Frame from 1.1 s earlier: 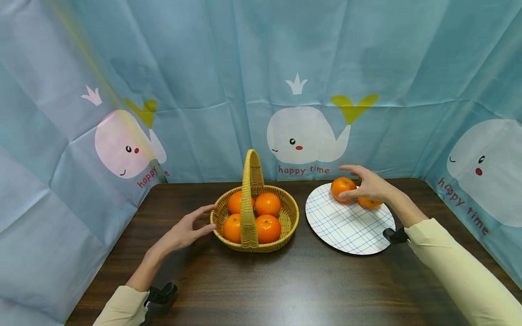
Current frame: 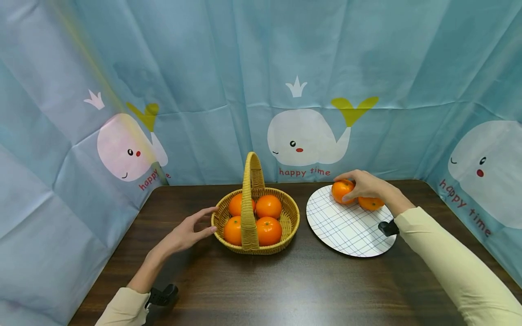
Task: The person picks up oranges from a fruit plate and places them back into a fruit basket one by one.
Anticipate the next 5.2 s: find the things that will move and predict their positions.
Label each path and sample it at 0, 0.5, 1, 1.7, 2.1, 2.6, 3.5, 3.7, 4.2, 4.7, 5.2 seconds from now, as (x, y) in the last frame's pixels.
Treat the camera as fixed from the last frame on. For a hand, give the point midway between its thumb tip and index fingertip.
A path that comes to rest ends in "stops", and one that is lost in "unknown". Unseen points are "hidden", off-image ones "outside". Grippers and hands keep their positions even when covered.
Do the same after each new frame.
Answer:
orange: (343, 192) (339, 190) (332, 186) (322, 190) (310, 192) (298, 196) (278, 201) (275, 201) (268, 204) (252, 206) (252, 206)
right hand: (335, 191) (331, 187) (326, 184) (317, 188) (305, 190) (292, 195) (273, 200) (270, 200) (264, 202) (285, 198) (319, 190)

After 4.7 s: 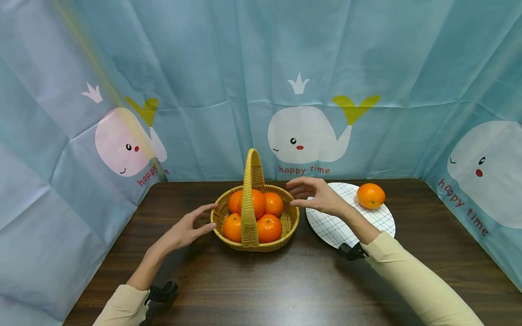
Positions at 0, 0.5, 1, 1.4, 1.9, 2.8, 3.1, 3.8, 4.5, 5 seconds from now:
orange: (371, 196) (371, 196) (371, 196) (371, 196) (371, 196) (369, 194) (365, 189) (345, 184) (319, 189) (302, 196)
right hand: (285, 196) (319, 188) (348, 178) (367, 175) (368, 185) (365, 191) (362, 186) (342, 182) (316, 188) (299, 195)

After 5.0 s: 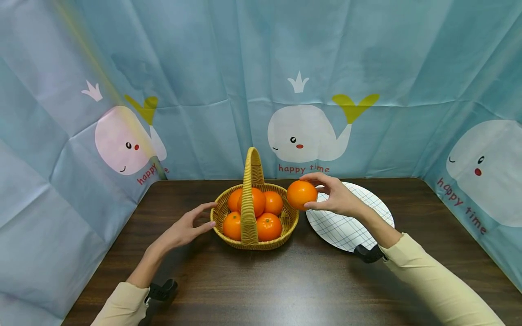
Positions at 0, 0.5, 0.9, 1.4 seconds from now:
orange: (302, 195) (290, 202) (285, 206) (286, 208)
right hand: (298, 194) (286, 200) (281, 205) (294, 202)

